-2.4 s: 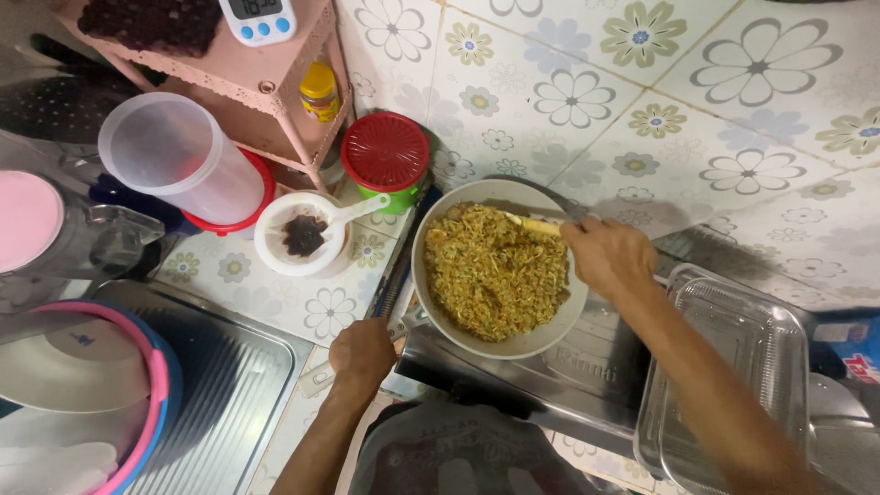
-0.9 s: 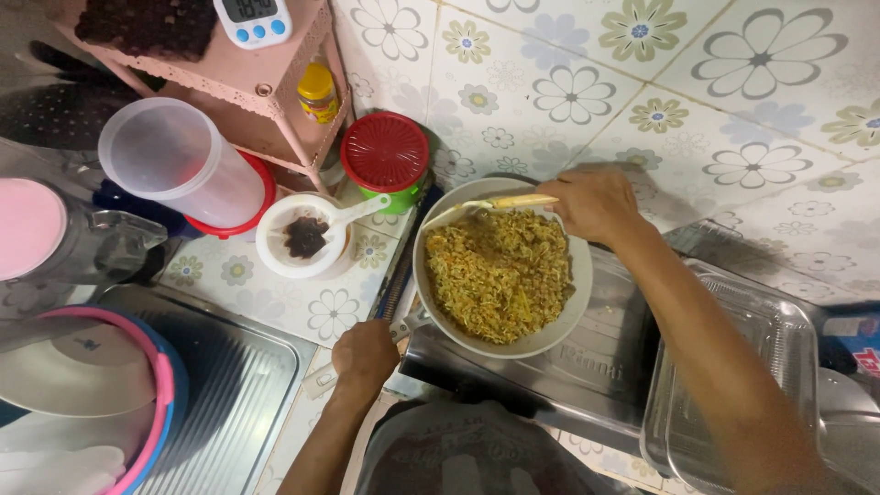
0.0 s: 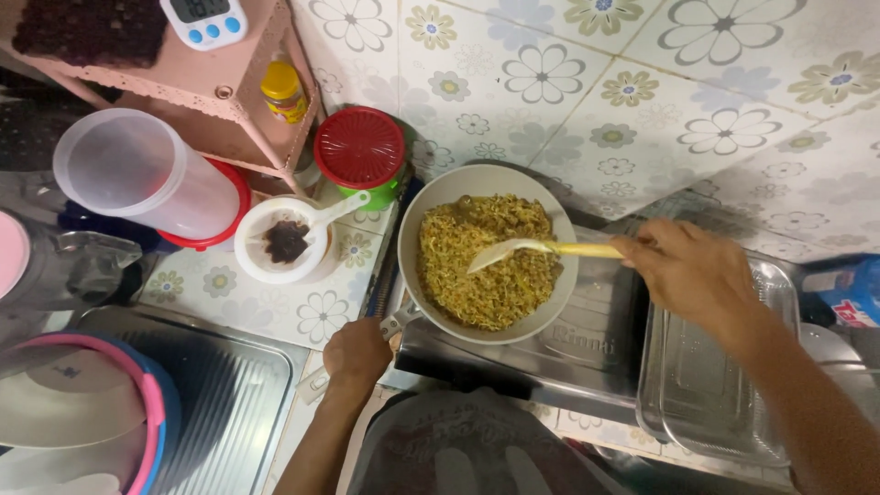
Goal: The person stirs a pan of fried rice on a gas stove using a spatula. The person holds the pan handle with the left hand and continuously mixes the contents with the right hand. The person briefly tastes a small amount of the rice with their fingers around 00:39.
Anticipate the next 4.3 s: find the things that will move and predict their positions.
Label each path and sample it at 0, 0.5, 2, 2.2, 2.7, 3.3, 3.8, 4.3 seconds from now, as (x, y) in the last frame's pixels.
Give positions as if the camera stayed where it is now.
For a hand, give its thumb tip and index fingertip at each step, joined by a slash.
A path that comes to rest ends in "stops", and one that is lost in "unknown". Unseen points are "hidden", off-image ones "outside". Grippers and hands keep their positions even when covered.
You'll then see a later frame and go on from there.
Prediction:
cream spatula with wooden handle: (567, 249) (617, 228) (580, 263) (586, 238) (579, 247) (576, 252) (595, 253) (542, 262)
right hand: (630, 268)/(611, 240) (682, 264)/(660, 260) (633, 313)/(620, 290) (642, 276)/(623, 260) (629, 279)/(611, 274) (622, 286)/(609, 288) (623, 298)/(619, 285) (584, 301)/(578, 294)

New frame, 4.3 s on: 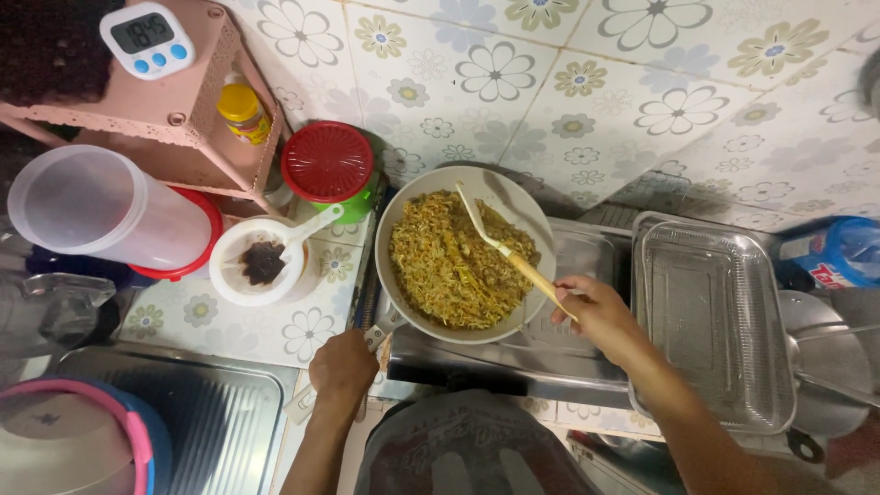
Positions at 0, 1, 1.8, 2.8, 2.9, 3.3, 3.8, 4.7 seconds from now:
cream spatula with wooden handle: (514, 258) (478, 270) (485, 276) (514, 254) (511, 254) (506, 257) (512, 247) (516, 256)
left hand: (363, 355)/(360, 354) (449, 291)/(441, 271) (474, 267)/(471, 261) (486, 265)/(480, 266) (498, 259)/(488, 263) (500, 261)/(497, 265) (467, 266)/(466, 264) (482, 258)/(478, 257)
right hand: (557, 292)/(552, 286) (508, 326)/(511, 313) (512, 326)/(517, 309) (563, 298)/(560, 295) (563, 297)/(557, 296) (556, 302)/(550, 299) (543, 302)/(556, 291) (544, 304)/(530, 304)

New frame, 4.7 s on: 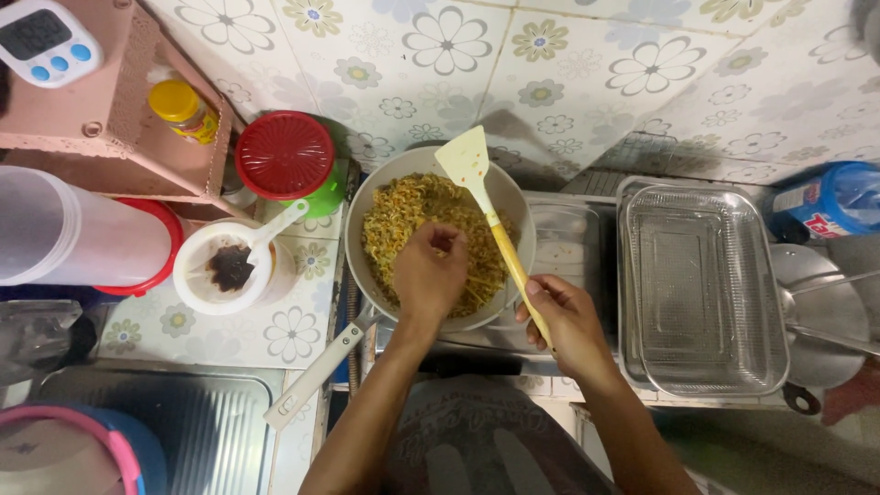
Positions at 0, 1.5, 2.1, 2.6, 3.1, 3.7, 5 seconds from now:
cream spatula with wooden handle: (498, 234) (576, 208) (551, 232) (496, 220) (500, 251) (546, 203) (524, 222)
left hand: (462, 240)/(458, 239) (377, 293)/(387, 261) (360, 356)/(334, 351) (351, 359)/(340, 358) (342, 365)/(335, 360) stops
right hand: (530, 282)/(517, 282) (647, 224)/(637, 214) (588, 219)/(589, 237) (532, 228)/(536, 238) (552, 263)/(549, 273) (603, 232)/(589, 232) (560, 234)/(578, 211)

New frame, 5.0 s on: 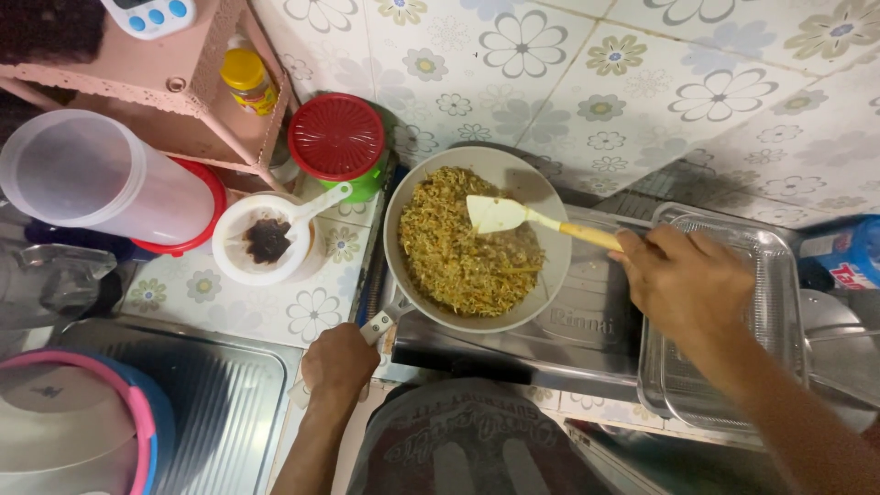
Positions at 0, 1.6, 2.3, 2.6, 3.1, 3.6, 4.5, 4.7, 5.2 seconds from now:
cream spatula with wooden handle: (569, 230) (604, 216) (546, 248) (573, 251) (560, 234) (552, 227) (530, 223) (545, 244) (614, 208)
right hand: (605, 246)/(625, 225) (654, 252)/(655, 244) (577, 264)/(582, 262) (613, 269)/(609, 266) (602, 255)/(612, 239) (606, 230)/(612, 249) (567, 239)/(561, 239) (597, 260)/(587, 264) (677, 217)/(658, 217)

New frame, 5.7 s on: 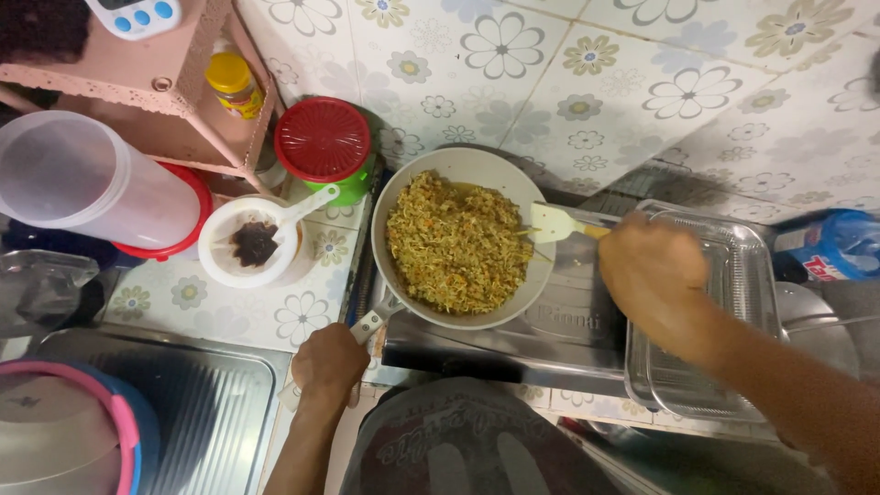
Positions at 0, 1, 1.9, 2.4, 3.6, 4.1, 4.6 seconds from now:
cream spatula with wooden handle: (594, 231) (516, 260) (553, 250) (557, 232) (553, 274) (499, 273) (533, 260)
right hand: (643, 253)/(637, 257) (529, 273)/(535, 281) (599, 254)/(603, 263) (612, 237)/(619, 258) (576, 272)/(588, 269) (512, 287)/(523, 292) (569, 261)/(571, 281)

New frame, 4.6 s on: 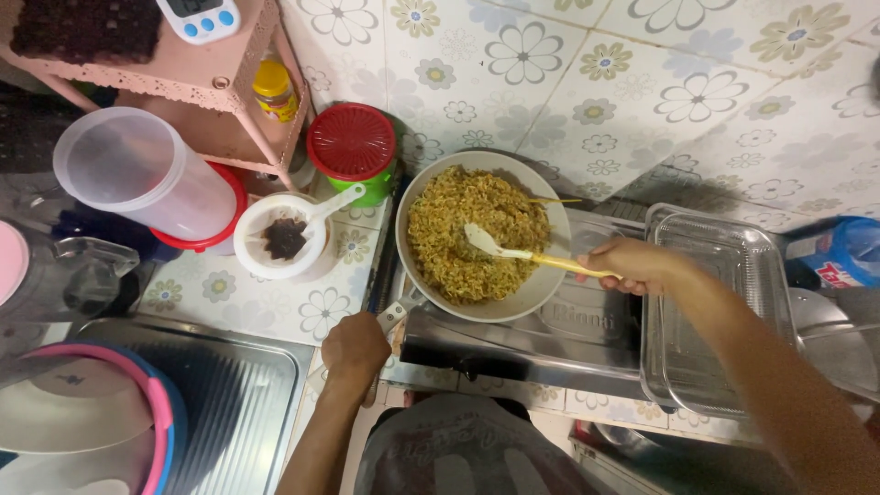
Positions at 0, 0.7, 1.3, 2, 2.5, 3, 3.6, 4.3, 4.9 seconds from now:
cream spatula with wooden handle: (545, 260) (574, 242) (540, 256) (480, 298) (505, 270) (548, 250) (581, 240) (501, 298) (458, 275)
left hand: (370, 338)/(368, 345) (395, 330)/(378, 326) (382, 321)/(369, 322) (373, 321)/(372, 325) (372, 322)/(372, 326) (373, 322)/(373, 327) (376, 331)/(376, 324) (374, 323)/(373, 328) (375, 322)/(374, 327)
right hand: (580, 261)/(581, 280) (619, 237)/(620, 270) (572, 230)/(586, 234) (498, 311)/(509, 324) (528, 284)/(539, 303) (591, 259)/(597, 284) (624, 244)/(635, 277) (530, 299)/(551, 312) (461, 288)/(477, 316)

